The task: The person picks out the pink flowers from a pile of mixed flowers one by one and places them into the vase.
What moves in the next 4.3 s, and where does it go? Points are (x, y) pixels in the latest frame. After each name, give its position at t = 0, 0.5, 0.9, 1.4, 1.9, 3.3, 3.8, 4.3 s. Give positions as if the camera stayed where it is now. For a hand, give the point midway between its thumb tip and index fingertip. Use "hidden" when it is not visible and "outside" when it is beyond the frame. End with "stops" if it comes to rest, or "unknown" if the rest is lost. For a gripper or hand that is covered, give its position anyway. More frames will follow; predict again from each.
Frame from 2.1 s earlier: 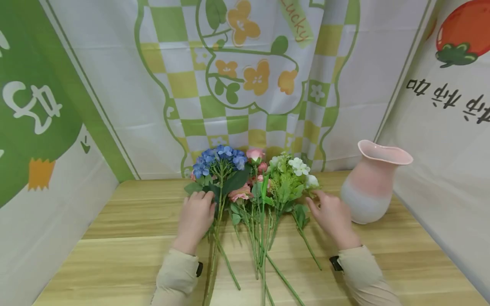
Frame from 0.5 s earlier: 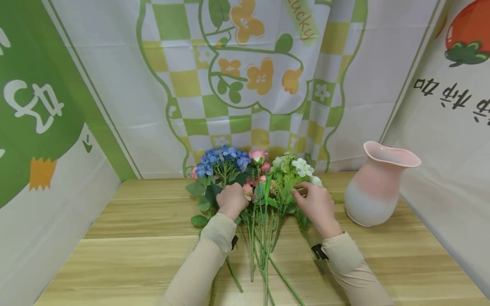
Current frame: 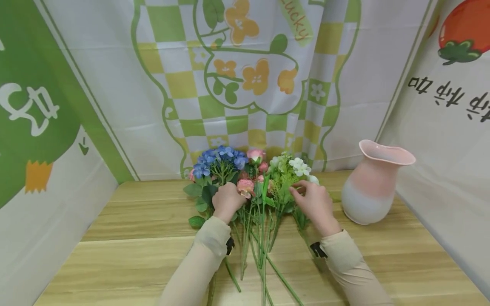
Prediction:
coral-pink peony sprig: (247, 190) (249, 184) (248, 179) (246, 170) (247, 160) (243, 156) (244, 161) (249, 164)
left hand: (235, 196) (242, 193) (237, 185) (231, 179) (228, 172) (237, 170) (238, 176) (242, 179)
right hand: (283, 186) (285, 184) (285, 184) (284, 184) (280, 180) (260, 173) (254, 180) (254, 182)

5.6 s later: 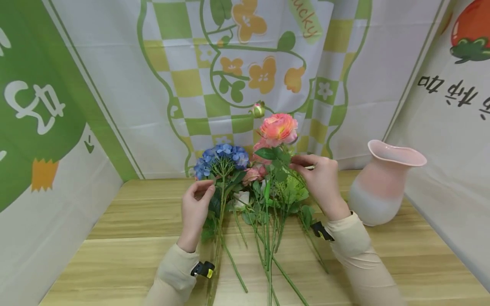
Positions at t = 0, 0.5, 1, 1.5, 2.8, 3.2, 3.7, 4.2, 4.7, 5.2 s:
coral-pink peony sprig: (277, 148) (291, 127) (310, 105) (323, 85) (354, 86) (360, 94) (365, 107) (366, 115) (365, 120) (362, 126)
left hand: (208, 183) (190, 190) (178, 196) (170, 202) (157, 213) (157, 213) (154, 213) (147, 214) unknown
right hand: (282, 161) (296, 138) (314, 118) (326, 98) (353, 100) (356, 111) (360, 122) (364, 128) (365, 133) (360, 140)

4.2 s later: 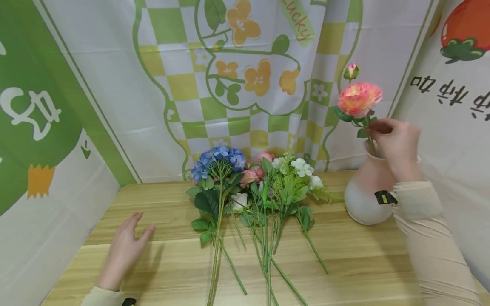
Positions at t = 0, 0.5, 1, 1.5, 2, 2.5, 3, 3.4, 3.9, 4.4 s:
coral-pink peony sprig: (360, 115) (359, 120) (356, 126) (356, 128) (355, 129) (359, 131) (366, 132) (371, 135) (373, 136) (375, 137)
right hand: (358, 128) (359, 133) (355, 140) (356, 141) (352, 134) (356, 138) (361, 143) (367, 147) stops

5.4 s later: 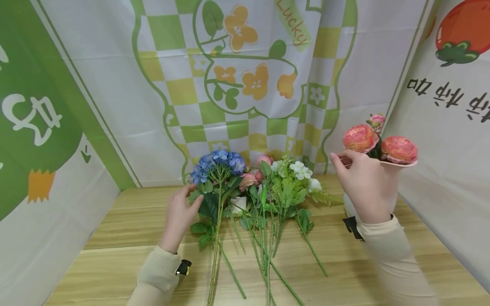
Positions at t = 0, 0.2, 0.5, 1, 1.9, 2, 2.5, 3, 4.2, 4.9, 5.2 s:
light pink rose: (263, 161) (263, 161) (263, 161) (263, 161) (266, 160) (266, 160) (264, 161) (266, 160) (261, 131) (253, 139) (252, 143)
left hand: (195, 189) (205, 184) (221, 177) (242, 169) (264, 170) (263, 170) (256, 172) (251, 175) (254, 159) (258, 164) (258, 169)
right hand: (323, 157) (311, 163) (300, 171) (296, 175) (297, 177) (297, 177) (297, 177) (297, 178) (281, 166) (267, 168) (267, 172)

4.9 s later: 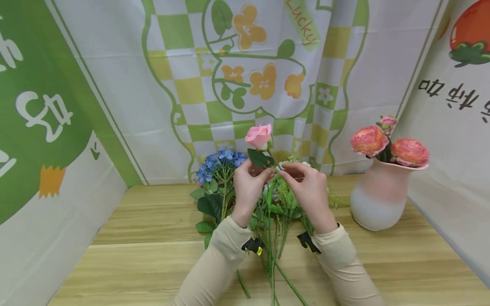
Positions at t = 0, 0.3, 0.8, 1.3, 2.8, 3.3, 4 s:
light pink rose: (260, 139) (258, 143) (257, 146) (274, 138) (335, 94) (350, 77) (370, 57)
left hand: (264, 164) (265, 169) (263, 171) (242, 174) (190, 195) unknown
right hand: (273, 169) (273, 172) (272, 175) (290, 165) (343, 127) (353, 116) (361, 103)

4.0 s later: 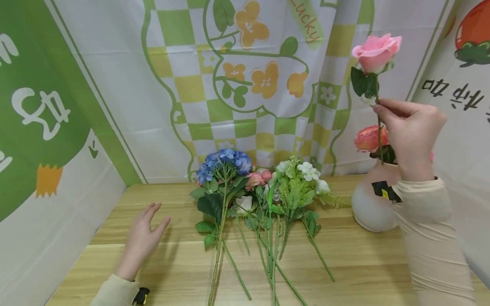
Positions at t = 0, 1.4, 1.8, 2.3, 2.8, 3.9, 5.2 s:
light pink rose: (376, 56) (399, 84) (404, 92) (420, 96) (454, 107) (433, 113) (417, 117)
left hand: (161, 209) (158, 210) (156, 211) (146, 213) stops
right hand: (366, 103) (384, 124) (386, 132) (391, 137) (402, 139) (396, 141) (396, 135)

